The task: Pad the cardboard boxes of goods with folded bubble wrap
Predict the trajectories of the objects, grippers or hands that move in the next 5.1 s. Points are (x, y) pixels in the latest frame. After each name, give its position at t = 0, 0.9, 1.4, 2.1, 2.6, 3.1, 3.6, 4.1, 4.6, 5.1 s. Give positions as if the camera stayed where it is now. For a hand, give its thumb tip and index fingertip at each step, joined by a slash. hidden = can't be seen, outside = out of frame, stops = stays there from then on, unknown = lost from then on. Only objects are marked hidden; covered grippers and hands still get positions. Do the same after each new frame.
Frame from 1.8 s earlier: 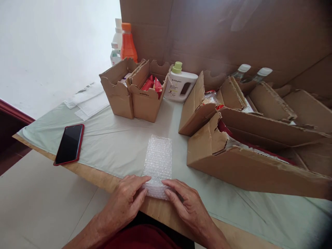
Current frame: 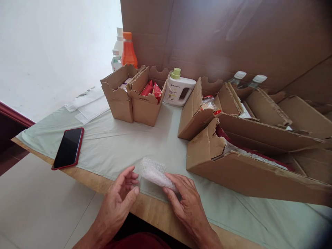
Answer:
bubble wrap sheet: (157, 175) (160, 201) (167, 207) (304, 138) (248, 144) (192, 134) stops
cardboard box with maroon and white pouch: (255, 160) (255, 160) (255, 160) (255, 160) (255, 160) (255, 160) (278, 205) (238, 192) (178, 158) (189, 147)
left hand: (137, 184)/(135, 167) (158, 203)/(155, 177) (170, 208)/(160, 178) (167, 189)/(176, 179) (164, 189)/(174, 181) (201, 181)/(196, 147) (209, 200)/(191, 161) (181, 180)/(174, 146) (143, 147)/(136, 132) (157, 155)/(158, 140)
right hand: (166, 185)/(163, 175) (178, 211)/(175, 184) (180, 226)/(177, 201) (299, 145)/(286, 145) (272, 153)/(255, 157) outside unknown

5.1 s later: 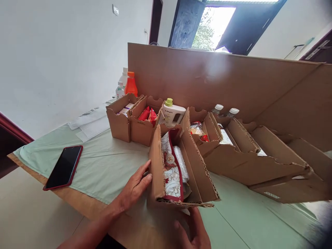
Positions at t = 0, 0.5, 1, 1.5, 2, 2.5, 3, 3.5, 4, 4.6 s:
cardboard box with maroon and white pouch: (179, 169) (170, 160) (176, 161) (169, 154) (170, 141) (170, 140) (172, 133) (171, 131) (170, 128) (170, 128)
cardboard box with red snack packets: (146, 120) (146, 120) (146, 120) (146, 120) (146, 120) (146, 120) (146, 120) (146, 120) (146, 120) (143, 139)
left hand: (150, 176)/(151, 161) (147, 194)/(147, 167) (150, 196)/(150, 171) (145, 184)/(146, 161) (150, 162)/(151, 153) (156, 175)/(158, 173) (160, 160)/(162, 155) (160, 160)/(163, 151) (128, 197)/(138, 184) (104, 183)/(103, 171)
right hand: (178, 217)/(180, 202) (175, 204)/(174, 199) (182, 201)/(179, 196) (176, 194)/(173, 187) (176, 175)/(174, 168) (173, 180)/(168, 177) (174, 180)/(168, 178) (174, 180)/(168, 178) (166, 159)/(162, 151) (144, 157)/(138, 158)

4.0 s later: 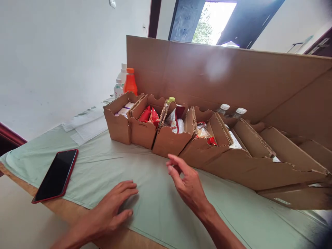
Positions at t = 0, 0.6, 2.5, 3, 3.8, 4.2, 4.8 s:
cardboard box with red snack packets: (147, 121) (139, 142) (216, 174) stops
bubble wrap sheet: hidden hidden (89, 123) (86, 122) (128, 219) (167, 231) (161, 221)
left hand: (129, 208)/(140, 193) (101, 194)/(100, 180) (83, 124)/(80, 120) (74, 119)/(72, 118) (92, 248)/outside (124, 232)/(141, 231) (136, 235)/(150, 215)
right hand: (170, 166)/(166, 155) (147, 166)/(140, 167) unknown

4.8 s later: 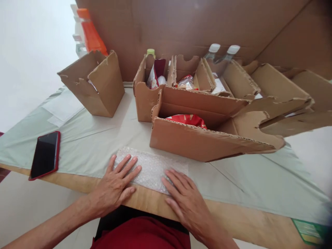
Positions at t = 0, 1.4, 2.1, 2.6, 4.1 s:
bubble wrap sheet: (151, 171) (157, 174) (158, 175) (152, 178) (127, 156)
left hand: (132, 183)/(141, 168) (123, 162)/(131, 155) (128, 159)/(135, 152) (120, 162)/(123, 157) (109, 173)/(113, 159)
right hand: (167, 193)/(159, 180) (188, 176)/(183, 170) (190, 171)/(187, 163) (188, 173)/(184, 172) (135, 185)/(126, 175)

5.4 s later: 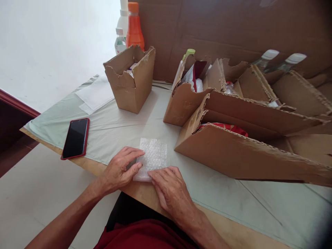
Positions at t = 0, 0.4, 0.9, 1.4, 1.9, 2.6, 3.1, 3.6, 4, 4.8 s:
cardboard box with red snack packets: (249, 143) (249, 143) (249, 143) (249, 143) (249, 143) (249, 143) (251, 150) (253, 147) (229, 145) (246, 163)
bubble wrap sheet: (151, 160) (153, 163) (154, 165) (151, 158) (155, 164) (189, 213) outside (256, 152) (258, 157) (258, 157)
left hand: (140, 162)/(146, 155) (144, 164)/(152, 151) (147, 166)/(153, 153) (146, 154)/(149, 147) (155, 177)/(156, 163) (202, 229)/(201, 221) (222, 143)/(239, 142) (222, 147)/(250, 140) (208, 150)/(193, 122) (195, 179)/(182, 144)
right hand: (156, 179)/(147, 177) (160, 168)/(156, 166) (159, 173)/(152, 170) (155, 164)/(154, 160) (162, 173)/(157, 169) (206, 219)/(203, 222) outside (274, 155)/(267, 153) (309, 191)/(300, 174) (280, 205)/(269, 196)

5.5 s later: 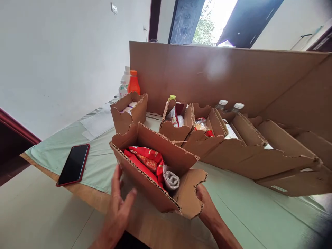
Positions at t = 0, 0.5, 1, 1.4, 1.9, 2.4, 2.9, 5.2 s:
cardboard box with red snack packets: (155, 169) (149, 151) (143, 141) (148, 126) (149, 119) stops
cardboard box with white and purple packs: (129, 111) (129, 111) (129, 111) (129, 111) (129, 111) (128, 113) (125, 137) (206, 166)
right hand: (182, 186)/(178, 177) (163, 192)/(161, 178) (152, 169)/(153, 164) (153, 151)/(153, 156) (155, 155)/(152, 158) (155, 154)/(152, 157) (155, 151)/(154, 154) unknown

